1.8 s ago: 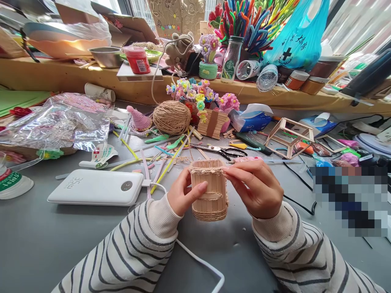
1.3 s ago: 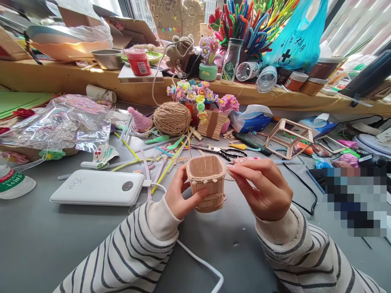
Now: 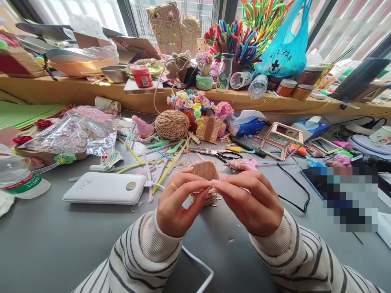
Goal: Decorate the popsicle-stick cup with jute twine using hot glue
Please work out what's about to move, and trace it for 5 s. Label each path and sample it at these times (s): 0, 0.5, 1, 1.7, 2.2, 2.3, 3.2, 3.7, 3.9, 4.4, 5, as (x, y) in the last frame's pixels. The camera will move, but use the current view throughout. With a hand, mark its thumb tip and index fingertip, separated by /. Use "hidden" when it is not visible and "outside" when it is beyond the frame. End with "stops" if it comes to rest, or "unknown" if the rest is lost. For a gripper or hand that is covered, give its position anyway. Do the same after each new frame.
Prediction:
popsicle-stick cup with twine trim: (205, 179) (205, 179) (205, 179) (205, 179) (203, 183) (202, 182) (170, 162) (174, 164) (179, 166) (184, 170) (187, 183)
pink hot glue gun: (246, 165) (246, 165) (246, 165) (246, 165) (246, 165) (246, 165) (246, 165) (242, 166) (245, 166) (246, 163) (249, 141)
tiny snippet of jute twine: (212, 182) (212, 183) (212, 182) (217, 174) (222, 166) (222, 164) (198, 198) (199, 199) (199, 199) (199, 199) hidden
left hand: (204, 190)/(212, 187) (207, 192)/(213, 186) (205, 190)/(212, 187) (180, 168)/(181, 169) (204, 206)/(193, 157) (204, 201)/(199, 163) (165, 159)/(169, 151) (170, 163)/(175, 154) (174, 166)/(178, 153) (174, 169)/(182, 155) (173, 174)/(192, 167)
right hand: (221, 190)/(216, 185) (221, 189)/(215, 185) (218, 188)/(214, 181) (223, 181)/(220, 175) (227, 172)/(223, 167) (228, 170)/(223, 166) (202, 202)/(200, 200) (236, 163)/(246, 160) (238, 171)/(255, 174) (245, 167)/(255, 169) (245, 153)/(258, 159)

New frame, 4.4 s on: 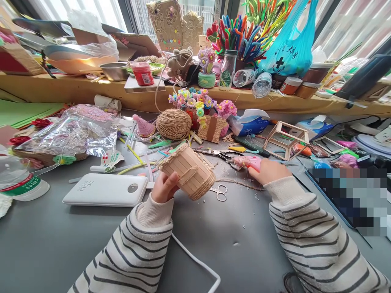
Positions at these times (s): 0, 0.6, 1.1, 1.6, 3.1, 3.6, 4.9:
popsicle-stick cup with twine trim: (189, 172) (194, 187) (201, 196) stops
pink hot glue gun: (250, 164) (257, 142) (255, 143) (253, 145) (253, 146) (254, 147) (264, 148)
left hand: (178, 171)/(185, 156) (177, 176)/(196, 168) (185, 186)/(199, 174) (186, 187)/(201, 174) (186, 184)/(202, 170) stops
right hand: (249, 167)/(259, 169) (251, 154)/(264, 160) (250, 154)/(264, 158) (251, 157)/(257, 155) (254, 157)/(259, 149) (255, 158)/(260, 152) (260, 160)/(267, 150)

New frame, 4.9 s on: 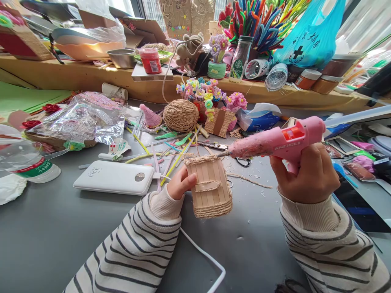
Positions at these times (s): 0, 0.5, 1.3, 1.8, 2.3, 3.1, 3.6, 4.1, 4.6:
popsicle-stick cup with twine trim: (209, 186) (207, 189) (176, 155) stops
pink hot glue gun: (284, 141) (283, 136) (240, 153) (236, 155) (235, 155) (238, 154) (238, 153) (241, 151) (241, 152)
left hand: (195, 174)/(206, 164) (190, 176)/(206, 167) (149, 148)/(172, 140) (151, 149)/(172, 141) stops
right hand: (273, 155)/(281, 145) (271, 148)/(283, 135) (241, 162)/(238, 161) (245, 171)/(234, 159) (244, 166)/(234, 160) (241, 162)/(236, 158) (242, 159)/(239, 158) (247, 150)/(241, 156) (243, 157)/(239, 156)

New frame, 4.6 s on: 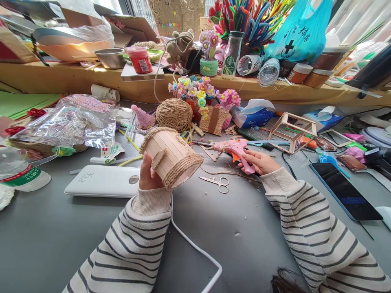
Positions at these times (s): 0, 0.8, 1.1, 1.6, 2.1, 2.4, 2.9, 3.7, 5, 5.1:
pink hot glue gun: (236, 149) (235, 153) (234, 154) (235, 155) (233, 155) stops
right hand: (238, 155)/(235, 154) (242, 163)/(237, 154) (240, 164)/(237, 155) (242, 166)/(238, 156) (248, 169)/(239, 157) stops

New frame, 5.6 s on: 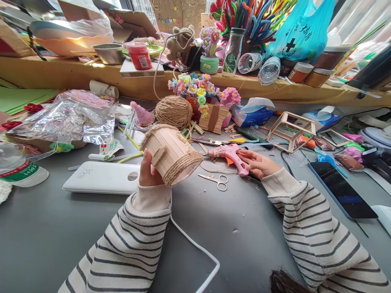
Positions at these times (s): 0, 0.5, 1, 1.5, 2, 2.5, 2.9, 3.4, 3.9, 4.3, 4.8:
popsicle-stick cup with twine trim: (172, 154) (171, 153) (170, 153) (173, 154) (173, 154) (173, 154) (174, 154) (173, 155) (174, 154) (174, 155) (199, 175)
tiny snippet of jute twine: (205, 190) (205, 190) (205, 190) (205, 191) (205, 192) (204, 191) (203, 190) (203, 190) (203, 190) (207, 183) (235, 148)
left hand: (145, 148)/(166, 136) (144, 148)/(166, 137) (144, 148)/(166, 137) (146, 148)/(167, 139) (150, 148)/(169, 140) (149, 148)/(167, 137) (149, 148)/(168, 138) (150, 149)/(170, 138) (150, 148)/(170, 137) (152, 148)/(168, 137) (181, 168)/(197, 155)
right hand: (247, 168)/(241, 153) (247, 168)/(243, 153) (240, 164)/(237, 164) (212, 191)/(206, 191) (208, 191)/(205, 190) (207, 191)/(205, 191) (208, 190)/(206, 190) (206, 190)/(203, 189) (207, 188)/(205, 191) (211, 185)/(207, 184) (242, 153)/(237, 149)

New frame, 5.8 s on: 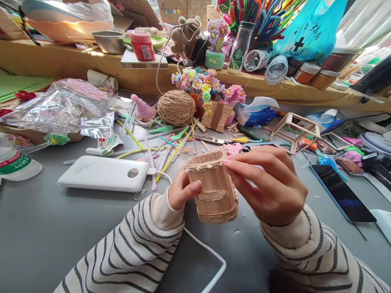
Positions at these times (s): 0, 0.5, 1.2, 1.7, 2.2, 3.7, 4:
right hand: (231, 170)/(225, 166) (230, 170)/(225, 166) (237, 174)/(224, 165) (235, 182)/(221, 165) (232, 184)/(220, 166) (232, 180)/(222, 161) (230, 179)/(219, 163)

